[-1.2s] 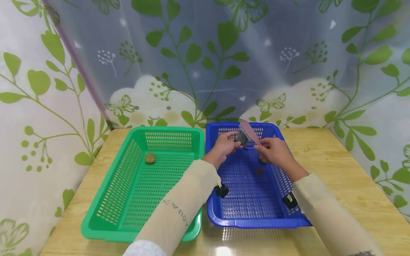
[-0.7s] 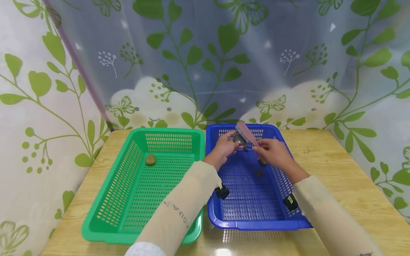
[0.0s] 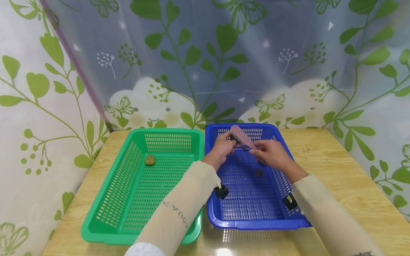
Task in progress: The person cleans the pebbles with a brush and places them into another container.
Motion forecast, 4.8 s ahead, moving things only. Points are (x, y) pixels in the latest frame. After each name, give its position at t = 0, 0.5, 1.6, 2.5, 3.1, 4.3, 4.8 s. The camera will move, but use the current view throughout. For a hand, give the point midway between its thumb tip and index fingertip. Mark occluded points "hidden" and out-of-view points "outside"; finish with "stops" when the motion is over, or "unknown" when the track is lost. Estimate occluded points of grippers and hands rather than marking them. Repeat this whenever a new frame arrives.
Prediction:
pink brush: (244, 139) (250, 136) (245, 136) (251, 134) (247, 135) (253, 132) (243, 136)
right hand: (249, 148) (253, 146) (248, 145) (255, 144) (250, 143) (255, 141) (248, 145)

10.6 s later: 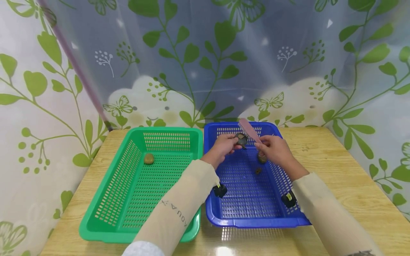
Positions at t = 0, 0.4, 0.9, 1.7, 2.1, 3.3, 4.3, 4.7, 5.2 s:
pink brush: (251, 132) (242, 137) (248, 135) (241, 136) (245, 134) (241, 135) (255, 128) (246, 130) (248, 134)

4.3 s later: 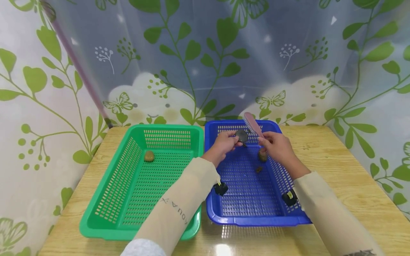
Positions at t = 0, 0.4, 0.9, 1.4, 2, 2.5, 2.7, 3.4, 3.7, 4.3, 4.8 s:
pink brush: (256, 127) (247, 129) (249, 133) (257, 127) (241, 132) (256, 129) (255, 128) stops
dark gray pebble: (242, 136) (242, 136) (241, 136) (241, 136) (239, 139) (240, 135) (240, 134) (237, 133) (234, 122) (205, 122) (186, 122)
left hand: (237, 135) (237, 135) (237, 135) (237, 135) (237, 137) (235, 134) (236, 134) (233, 131) (229, 120) (204, 119) (187, 122)
right hand: (257, 136) (252, 138) (252, 141) (257, 136) (247, 141) (258, 139) (258, 138) (257, 136) stops

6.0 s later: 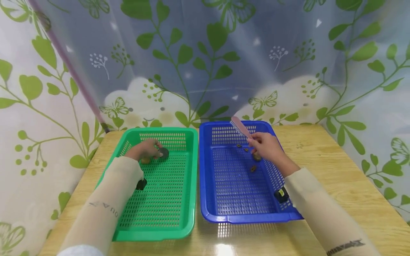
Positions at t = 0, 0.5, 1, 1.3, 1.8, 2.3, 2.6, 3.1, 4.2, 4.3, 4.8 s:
pink brush: (243, 129) (244, 129) (243, 128) (246, 127) (256, 122) (263, 118) (263, 116) (262, 117) (258, 117) (257, 118) (247, 124)
dark brown pebble: (257, 156) (257, 156) (257, 156) (257, 156) (257, 156) (257, 156) (257, 156) (258, 154) (248, 145) (246, 143) (235, 140)
left hand: (164, 150) (161, 154) (171, 140) (198, 130) (226, 132) (247, 142) (256, 147) (257, 149) (247, 142) (245, 139) (234, 136)
right hand: (247, 137) (246, 138) (247, 137) (249, 136) (258, 133) (264, 128) (264, 127) (263, 127) (260, 128) (260, 128) (252, 133)

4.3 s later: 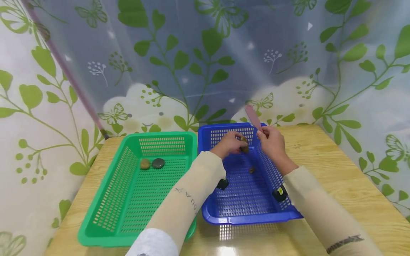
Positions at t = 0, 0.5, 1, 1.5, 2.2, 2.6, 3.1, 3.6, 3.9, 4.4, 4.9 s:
pink brush: (254, 119) (244, 125) (238, 132) (237, 137) (247, 132) (243, 132) (238, 136) (245, 134) (243, 132) (236, 137) (240, 136)
dark brown pebble: (244, 144) (233, 142) stops
left hand: (243, 141) (232, 138) (226, 135) (228, 135) (229, 136) (230, 137) stops
right hand: (257, 129) (250, 134) (244, 140) (243, 144) (250, 140) (247, 139) (243, 144) (248, 141) (246, 141) (241, 144) (244, 144)

